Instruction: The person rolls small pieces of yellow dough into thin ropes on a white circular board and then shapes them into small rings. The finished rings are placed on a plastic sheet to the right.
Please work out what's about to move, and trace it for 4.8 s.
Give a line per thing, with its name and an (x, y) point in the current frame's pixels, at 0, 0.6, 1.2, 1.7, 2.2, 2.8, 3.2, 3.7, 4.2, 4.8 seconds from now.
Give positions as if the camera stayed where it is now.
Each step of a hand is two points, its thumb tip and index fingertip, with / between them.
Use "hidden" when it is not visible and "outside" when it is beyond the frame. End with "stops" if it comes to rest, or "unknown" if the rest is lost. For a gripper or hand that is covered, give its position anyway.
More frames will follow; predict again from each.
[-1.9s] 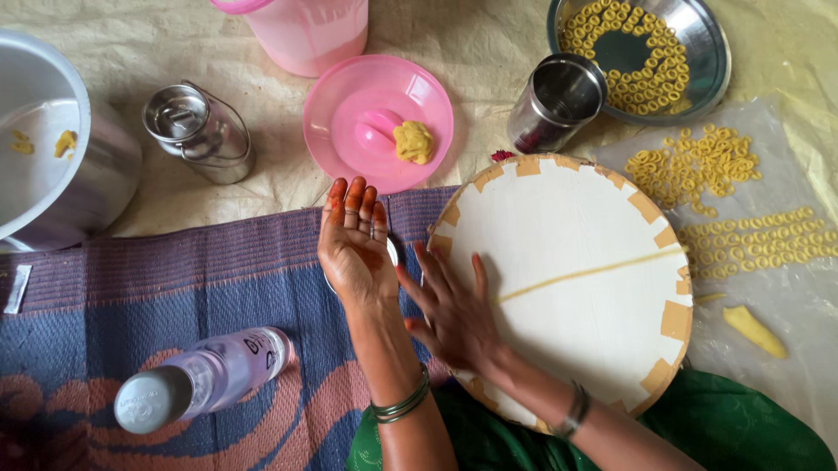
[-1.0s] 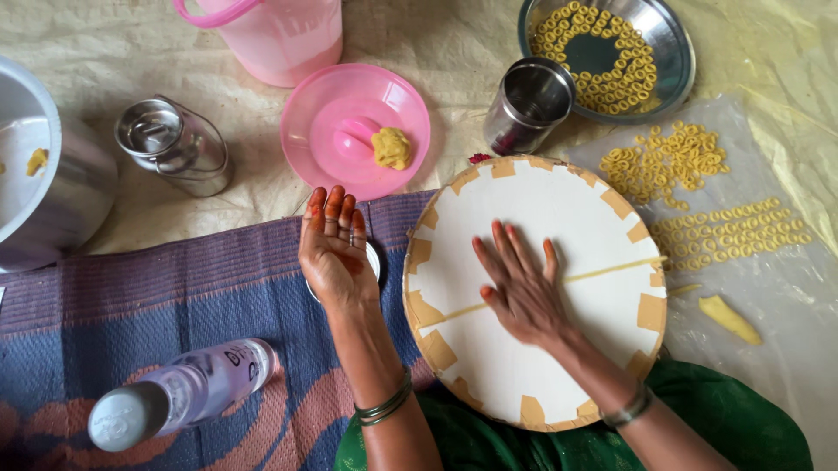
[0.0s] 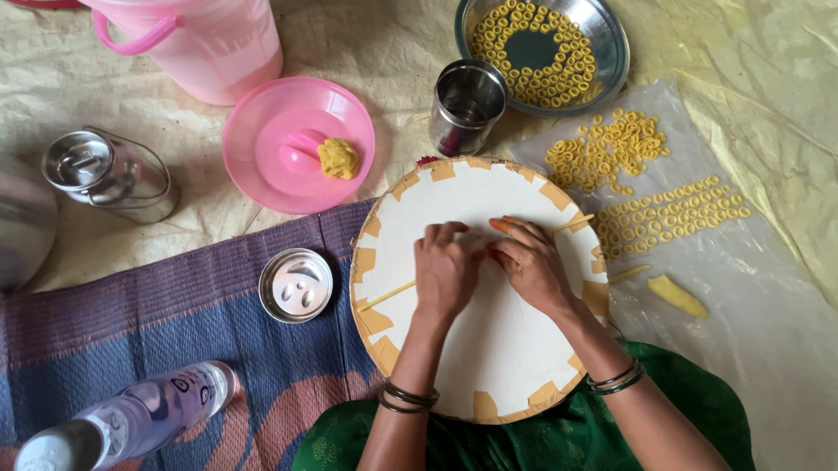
long thin yellow dough rope: (465, 259) (461, 256) (429, 276) (442, 269) (450, 275) (476, 267) (466, 266) (462, 262) (470, 299) (466, 261)
short thin yellow dough rope: hidden (556, 230) (442, 156) (463, 175) stops
left hand: (480, 253)/(481, 239) (492, 254)/(489, 249) (502, 264)/(496, 254) (401, 205)/(394, 191) (346, 200)/(348, 187) (332, 204)/(333, 189) stops
right hand: (499, 252)/(493, 244) (505, 248)/(503, 240) (507, 119)/(498, 113) (513, 209)/(514, 193) (509, 260)/(509, 252) (387, 285)/(378, 235) (373, 277)/(369, 225) (361, 256)/(359, 206) (384, 338)/(377, 284) (402, 243)/(392, 195)

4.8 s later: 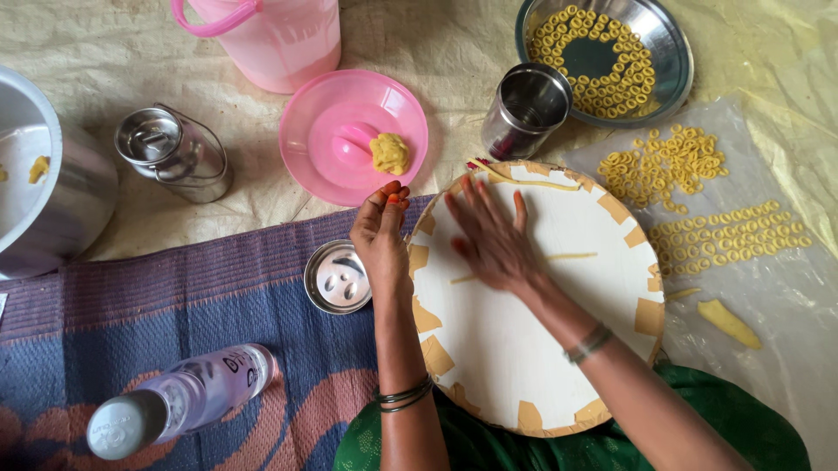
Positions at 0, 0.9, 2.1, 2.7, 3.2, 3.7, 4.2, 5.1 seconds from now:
long thin yellow dough rope: (524, 263) (533, 267) (543, 309) (542, 288) (541, 262) (551, 306) (541, 262) (544, 255)
left hand: (394, 198)/(397, 185) (403, 196)/(407, 184) (410, 197)/(415, 187) (418, 198)/(420, 188) (417, 199)/(421, 188) (419, 198)/(423, 187) (413, 195)/(417, 185) (407, 196)/(410, 184)
right hand: (455, 240)/(451, 193) (465, 248)/(464, 203) (518, 313)/(511, 262) (538, 268)/(536, 223) (535, 214)/(533, 174) (569, 294)/(565, 246) (493, 213)/(502, 170) (444, 231)/(442, 185)

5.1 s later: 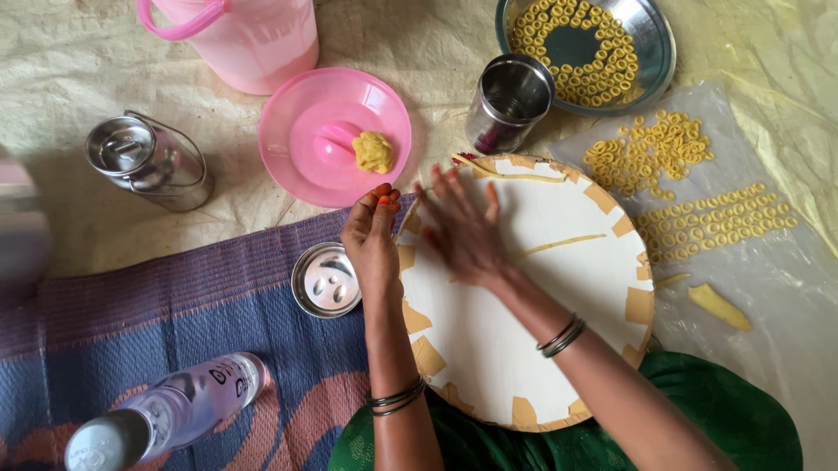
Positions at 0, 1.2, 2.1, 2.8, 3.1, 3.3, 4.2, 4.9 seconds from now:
long thin yellow dough rope: (529, 251) (530, 275) stops
left hand: (385, 200)/(387, 186) (482, 327)/(444, 236) (493, 340)/(432, 255) (485, 336)/(431, 253) (488, 338)/(434, 252) (485, 334)/(432, 250) (485, 333)/(444, 246) (314, 190)/(320, 211)
right hand: (426, 232)/(421, 185) (515, 343)/(565, 272) (521, 344)/(546, 303) (522, 347)/(549, 301) (525, 343)/(549, 300) (527, 333)/(548, 297) (508, 351)/(559, 265) (495, 354)/(552, 272)

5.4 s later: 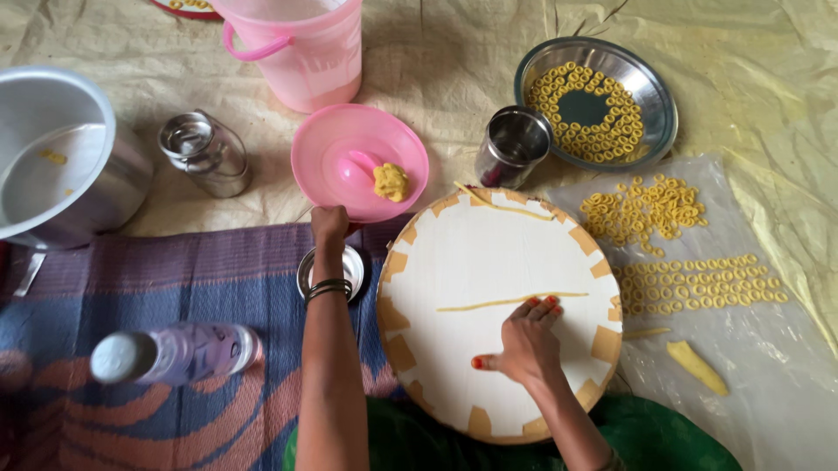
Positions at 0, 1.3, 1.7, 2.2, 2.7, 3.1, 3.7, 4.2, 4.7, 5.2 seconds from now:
long thin yellow dough rope: (512, 300) (512, 300) (512, 300) (512, 300) (518, 305) (512, 307) (532, 286) (543, 291) (549, 286) (551, 290)
pink plastic lid: (360, 162) (176, 264) (180, 259) stops
lump of yellow dough: (390, 182) (226, 253) (224, 261) (224, 261) (224, 261) (224, 261) hidden hidden hidden hidden
left hand: (342, 210)/(349, 205) (254, 269)/(230, 290) (376, 234)/(358, 217) (418, 248)/(418, 234) (438, 242)/(442, 233) (457, 266)/(462, 257) (476, 279)/(481, 286) (504, 279)/(514, 280) (517, 267)/(528, 268) (523, 269)/(532, 266)
right hand: (472, 369)/(536, 303) (478, 369)/(536, 303) (477, 371)/(538, 302) (478, 362)/(525, 310) (469, 318)/(467, 312) (465, 320)/(464, 312) (506, 284)/(503, 274) (528, 290)/(530, 261) (521, 288)/(521, 277) (520, 291)/(516, 291)

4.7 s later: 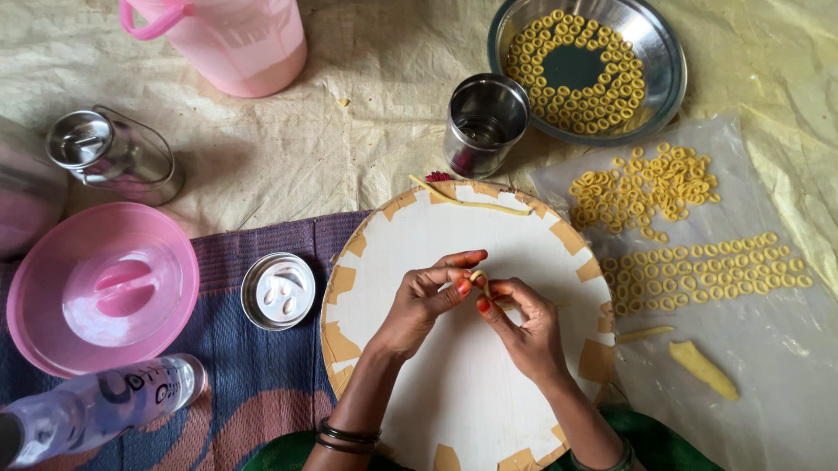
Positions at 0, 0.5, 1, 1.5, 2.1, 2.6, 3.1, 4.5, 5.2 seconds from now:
long thin yellow dough rope: (511, 302) (514, 307) (512, 308) (512, 314) (513, 308) (501, 317) stops
small yellow dough ring: (478, 277) (480, 277) (481, 285) (480, 293) (461, 267) (450, 259) (447, 260) (648, 277) hidden
left hand: (469, 286)/(482, 286) (477, 285)/(489, 281) (475, 298)/(485, 282) (467, 298)/(476, 290) (458, 277)/(463, 274) (439, 264)/(449, 264) (451, 271)/(453, 268) (473, 281)/(467, 264) (473, 280)/(467, 266)
right hand: (480, 304)/(481, 289) (480, 306)/(477, 305) (488, 307)/(478, 306) (487, 309)/(483, 304) (488, 300)/(483, 294) (469, 306)/(471, 288) (478, 304)/(477, 288) (646, 274)/(650, 261) (606, 264)/(601, 249)

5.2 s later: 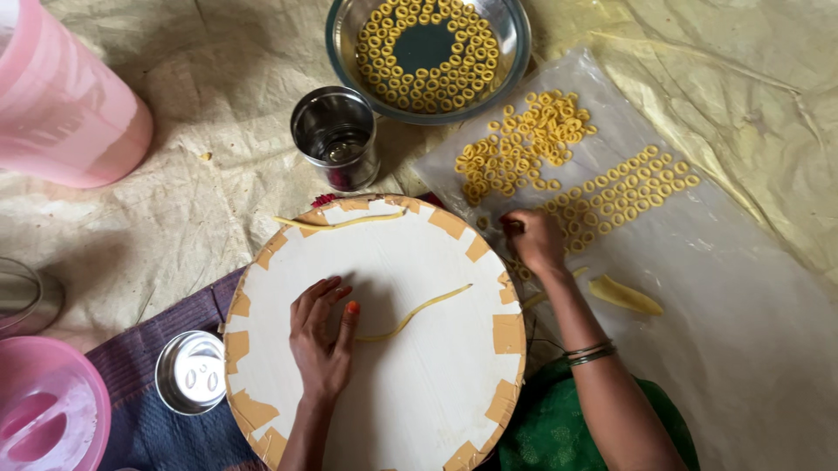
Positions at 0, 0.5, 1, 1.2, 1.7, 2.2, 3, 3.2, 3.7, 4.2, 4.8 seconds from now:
long thin yellow dough rope: (409, 315) (409, 315) (409, 315) (409, 315) (409, 315) (418, 322) (421, 296) (416, 303) (415, 314) (417, 320) (438, 301)
small yellow dough ring: hidden hidden hidden hidden hidden hidden hidden (357, 304) (364, 302) (367, 312) (341, 298)
left hand: (354, 305)/(348, 291) (353, 307)/(351, 292) (351, 306)/(351, 293) (351, 305)/(351, 293) (347, 307)/(347, 292) (331, 305)/(338, 293) (346, 320)/(365, 318) (342, 318)/(359, 319) (354, 317)/(366, 304) (363, 333)/(362, 316) (347, 307)/(351, 303)
right hand: (510, 229)/(501, 216) (521, 232)/(510, 220) (519, 233)/(506, 228) (513, 233)/(503, 225) (461, 238)/(461, 230) (387, 353)/(385, 346) (391, 311)/(382, 295) (379, 320)/(374, 304) (378, 330)/(376, 319) (380, 332)/(385, 330) (394, 309)/(391, 300)

